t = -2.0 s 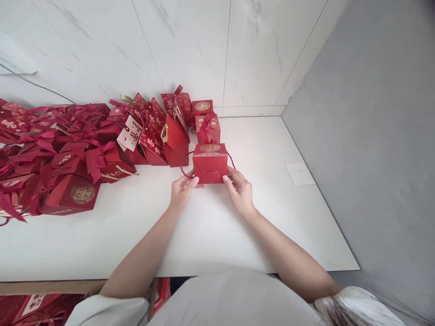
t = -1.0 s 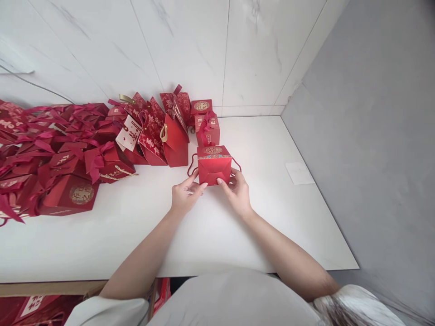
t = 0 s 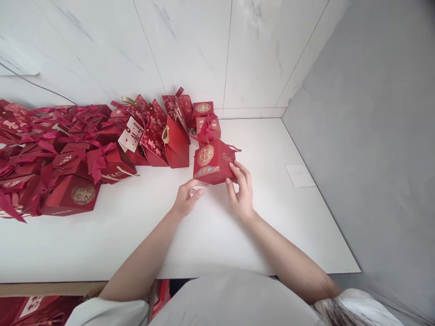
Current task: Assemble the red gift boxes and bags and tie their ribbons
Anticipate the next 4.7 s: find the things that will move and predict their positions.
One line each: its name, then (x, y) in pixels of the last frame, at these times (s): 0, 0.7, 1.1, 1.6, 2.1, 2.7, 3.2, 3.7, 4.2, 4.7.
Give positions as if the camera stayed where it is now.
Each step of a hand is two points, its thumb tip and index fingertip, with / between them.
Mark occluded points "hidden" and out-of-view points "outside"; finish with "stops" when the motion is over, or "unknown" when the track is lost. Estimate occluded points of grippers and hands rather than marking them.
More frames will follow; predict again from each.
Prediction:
red gift box with gold emblem, bow and cord handles: (214, 162) (206, 170) (206, 169) (213, 167) (209, 168) stops
left hand: (203, 189)/(208, 179) (197, 179)/(202, 170) (194, 176)/(201, 169) (199, 179)/(200, 166) (203, 183)/(200, 165) (198, 177)/(202, 170) (186, 174)/(206, 180) (187, 177)/(214, 183) (189, 177)/(212, 183) (199, 185)/(203, 170)
right hand: (229, 181)/(230, 164) (222, 191)/(215, 182) (221, 178)/(226, 165) (216, 184)/(231, 163) (222, 181)/(226, 166) (225, 180)/(225, 168) (217, 187)/(225, 165) (222, 184)/(226, 163) (221, 185)/(226, 163) (224, 182)/(223, 166)

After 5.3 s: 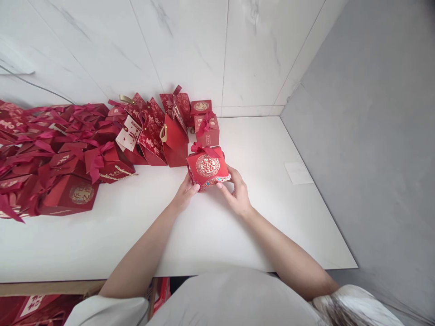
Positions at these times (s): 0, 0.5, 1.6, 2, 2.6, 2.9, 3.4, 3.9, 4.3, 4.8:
red gift box with gold emblem, bow and cord handles: (208, 168) (209, 167) (210, 163) (212, 168) (212, 165) (214, 165) (213, 159) (207, 169) (207, 172) (204, 173)
left hand: (200, 185)/(200, 165) (200, 184)/(201, 167) (193, 177)/(197, 166) (193, 179)/(196, 164) (198, 180)/(197, 163) (202, 184)/(197, 162) (194, 179)/(197, 167) (193, 177)/(193, 166) (191, 175)/(192, 169) (202, 190)/(186, 158)
right hand: (218, 184)/(222, 164) (216, 184)/(223, 164) (232, 169)/(222, 174) (226, 174)/(225, 164) (228, 171)/(220, 167) (224, 174)/(218, 171) (221, 178)/(225, 160) (222, 183)/(218, 184) (227, 178)/(223, 179) (235, 169)/(224, 182)

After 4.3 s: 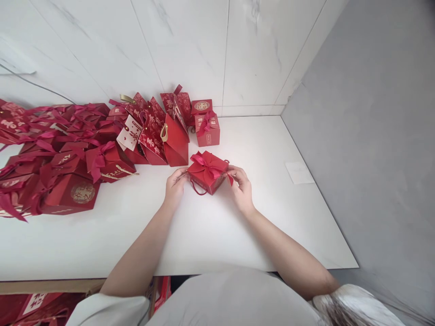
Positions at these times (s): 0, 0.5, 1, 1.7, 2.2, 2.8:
red gift box with gold emblem, bow and cord handles: (207, 172) (204, 173) (202, 167) (208, 165) (197, 175) (195, 183)
left hand: (191, 175)/(192, 169) (203, 189)/(186, 157) (174, 168)/(181, 161) (194, 176)/(194, 166) (165, 164)/(174, 162) (206, 189)/(188, 169)
right hand: (227, 177)/(223, 179) (236, 169)/(225, 182) (229, 173)/(226, 171) (223, 178)/(222, 165) (230, 170)/(212, 177) (236, 171)/(224, 180)

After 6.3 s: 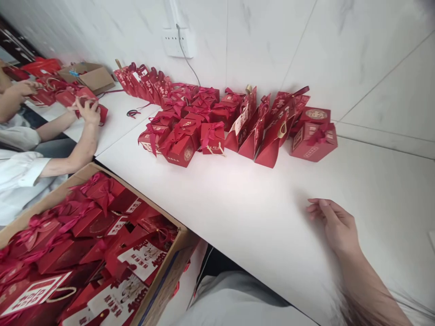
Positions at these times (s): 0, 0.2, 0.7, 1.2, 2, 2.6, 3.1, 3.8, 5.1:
small red gift box with gold characters and satin bow: (315, 141) (315, 141) (314, 137) (308, 202) (305, 207) (310, 188) (304, 194) (309, 196) (321, 216)
right hand: (319, 201)/(310, 203) (318, 195)/(310, 196) (304, 132)/(346, 118) (365, 223)/(363, 173) (378, 289)/(328, 253) (354, 229)/(327, 205) (361, 203)/(348, 217) (355, 212)/(347, 233) (389, 199)/(367, 215)

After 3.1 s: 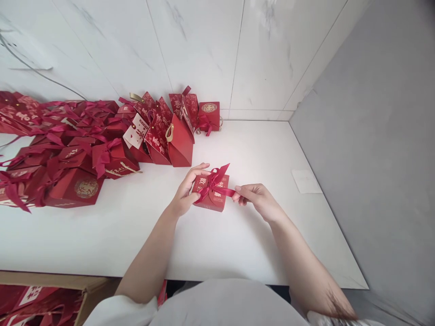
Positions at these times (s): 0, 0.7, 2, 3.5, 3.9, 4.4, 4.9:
small red gift box with gold characters and satin bow: (211, 191) (215, 191) (225, 205) (216, 199) (218, 200) stops
left hand: (201, 196)/(210, 175) (214, 185)/(212, 184) (222, 204)/(222, 204) (206, 179)/(208, 180) (216, 189)/(215, 182) (213, 190)/(212, 189) (209, 182)/(209, 182)
right hand: (235, 187)/(234, 201) (233, 197)/(238, 214) (244, 179)/(237, 197) (234, 187)/(234, 191) (233, 192)/(231, 201) (234, 192)/(238, 201) (235, 187)/(231, 180)

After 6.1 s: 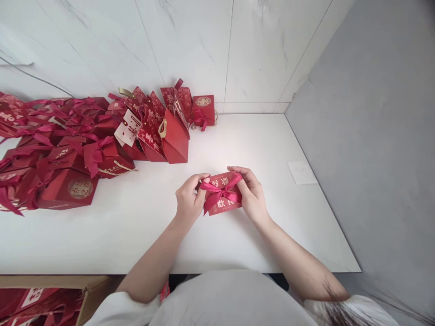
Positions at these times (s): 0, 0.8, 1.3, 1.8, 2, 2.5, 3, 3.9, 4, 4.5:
left hand: (207, 180)/(210, 178) (216, 194)/(202, 205) (215, 195)/(201, 204) (211, 189)/(201, 199) (206, 181)/(205, 180) (225, 192)/(221, 183) (212, 185)/(214, 182) (207, 175)/(213, 177) (207, 175)/(212, 175) (207, 175)/(212, 171)
right hand: (238, 176)/(231, 170) (225, 188)/(226, 186) (225, 190)/(224, 189) (228, 190)/(226, 182) (237, 191)/(229, 175) (233, 180)/(229, 172) (233, 180)/(226, 172) (234, 177)/(237, 165) (234, 176)/(235, 165) (229, 179)/(229, 166)

